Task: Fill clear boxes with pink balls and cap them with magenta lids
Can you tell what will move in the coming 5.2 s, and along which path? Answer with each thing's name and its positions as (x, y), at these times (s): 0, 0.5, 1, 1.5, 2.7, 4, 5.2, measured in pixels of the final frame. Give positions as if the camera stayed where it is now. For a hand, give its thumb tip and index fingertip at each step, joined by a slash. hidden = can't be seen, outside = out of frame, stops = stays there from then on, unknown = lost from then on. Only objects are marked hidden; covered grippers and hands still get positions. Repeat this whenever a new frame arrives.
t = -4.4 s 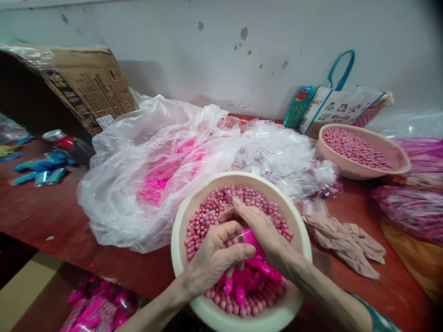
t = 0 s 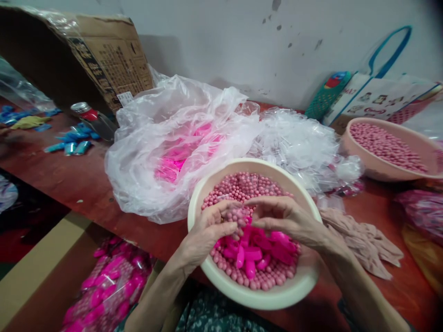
clear box of pink balls: (235, 219) (225, 208) (228, 212) (228, 221) (225, 218) (228, 224) (219, 218)
magenta lid: hidden (251, 220) (253, 203) (240, 211) (234, 210) (241, 214) (227, 210)
left hand: (240, 225)/(243, 205) (232, 211)/(231, 196) (235, 215)/(235, 200) (238, 215)/(239, 208) (236, 217)/(237, 208) (237, 216)/(236, 199) (229, 210)/(227, 197)
right hand: (256, 219)/(244, 204) (252, 226)/(248, 223) (261, 208)/(257, 205) (267, 223)/(254, 228) (251, 224)/(234, 201) (245, 223)/(249, 205) (216, 232)/(220, 197)

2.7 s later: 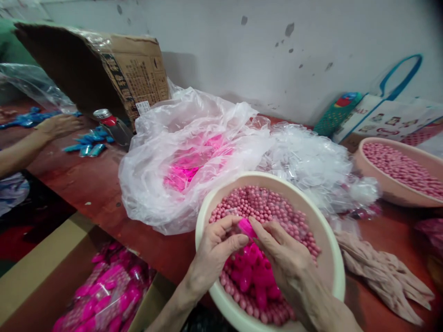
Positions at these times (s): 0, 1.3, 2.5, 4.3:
magenta lid: (247, 228) (255, 233) (240, 228) hidden
left hand: (250, 237)/(251, 227) (251, 236)/(249, 216) (243, 228)/(240, 213) (126, 266)/(116, 250)
right hand: (265, 245)/(249, 219) (260, 244)/(262, 223) (227, 251)/(233, 213) (238, 218)/(239, 221)

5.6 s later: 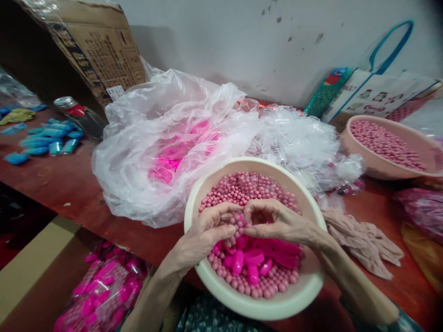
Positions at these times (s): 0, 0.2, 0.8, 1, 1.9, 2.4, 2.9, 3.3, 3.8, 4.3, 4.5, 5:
clear box of pink balls: (235, 224) (236, 223) (226, 212) (225, 209) (225, 205) (232, 215) (228, 217) (229, 222) (235, 223) (228, 222) stops
magenta lid: hidden hidden (244, 223) (239, 220) (256, 194) (256, 198) (251, 208) (245, 215) (245, 219) (237, 211) (236, 211) (234, 211)
left hand: (239, 228)/(244, 210) (239, 226)/(244, 208) (233, 220)/(236, 197) (233, 215)/(233, 195) (229, 209)/(228, 194) (235, 219)/(236, 201) (234, 220)/(236, 203) (230, 220)/(233, 207) (233, 221)/(237, 208) (235, 222)/(238, 215) (235, 222)/(237, 212) (233, 222)/(236, 210)
right hand: (248, 232)/(250, 230) (244, 232)/(249, 230) (252, 224)/(244, 226) (254, 229)/(245, 233) (256, 204)/(256, 203) (245, 206)/(251, 194) (238, 206)/(238, 201) (247, 222)/(235, 209) (252, 231)/(236, 211) (249, 221)/(239, 205) (252, 224)/(242, 205) (244, 227)/(233, 206)

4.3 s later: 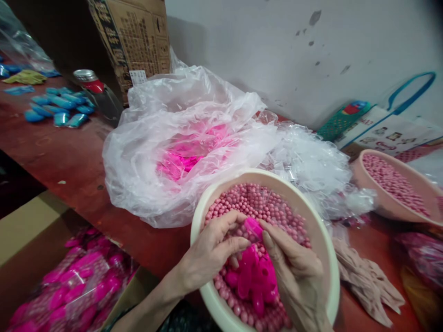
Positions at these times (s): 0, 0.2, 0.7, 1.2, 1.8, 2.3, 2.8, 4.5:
clear box of pink balls: (242, 239) (242, 238) (240, 237) (237, 234) (243, 240) (236, 243) (232, 238) (254, 257)
magenta lid: (254, 229) (253, 228) (250, 228) (246, 227) (258, 228) (246, 236) (240, 227) (271, 260)
left hand: (250, 240)/(253, 232) (252, 241)/(252, 230) (249, 240)/(251, 226) (245, 235)/(247, 216) (253, 239)/(256, 222) (248, 228)/(247, 210) (246, 234)/(247, 223) (276, 273)/(260, 277)
right hand: (266, 242)/(259, 223) (268, 245)/(262, 223) (260, 248)/(253, 224) (234, 249)/(251, 221) (277, 227)/(275, 225) (229, 257)/(241, 217) (236, 255)/(231, 223) (261, 204)/(234, 230)

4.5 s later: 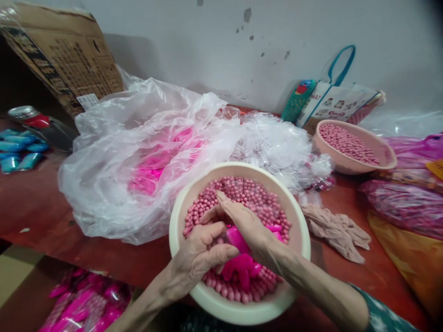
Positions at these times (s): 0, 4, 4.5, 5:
left hand: (241, 249)/(232, 257) outside (119, 319)/(116, 309) (72, 328)/(83, 300)

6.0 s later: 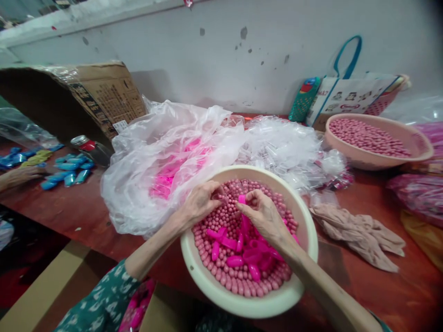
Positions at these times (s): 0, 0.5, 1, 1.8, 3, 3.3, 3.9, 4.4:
clear box of pink balls: (220, 196) (223, 211) (227, 227) (221, 232) (216, 228) (222, 231) (218, 236) (218, 236)
magenta lid: (242, 203) (234, 203) (233, 215) (225, 219) (227, 220) (228, 218) (225, 221) (224, 221)
left hand: (223, 203)/(224, 198) (228, 203)/(228, 201) (235, 235)/(237, 219) (232, 233)/(232, 229) (224, 221)/(227, 216) (222, 221)/(227, 208) (225, 224)/(233, 215) (222, 222)/(228, 211)
right hand: (241, 201)/(245, 203) (232, 209)/(227, 202) (245, 219)/(235, 211) (237, 225)/(222, 218) (231, 229)/(222, 214) (219, 240)/(226, 209) (240, 237)/(227, 212) (238, 235)/(225, 211)

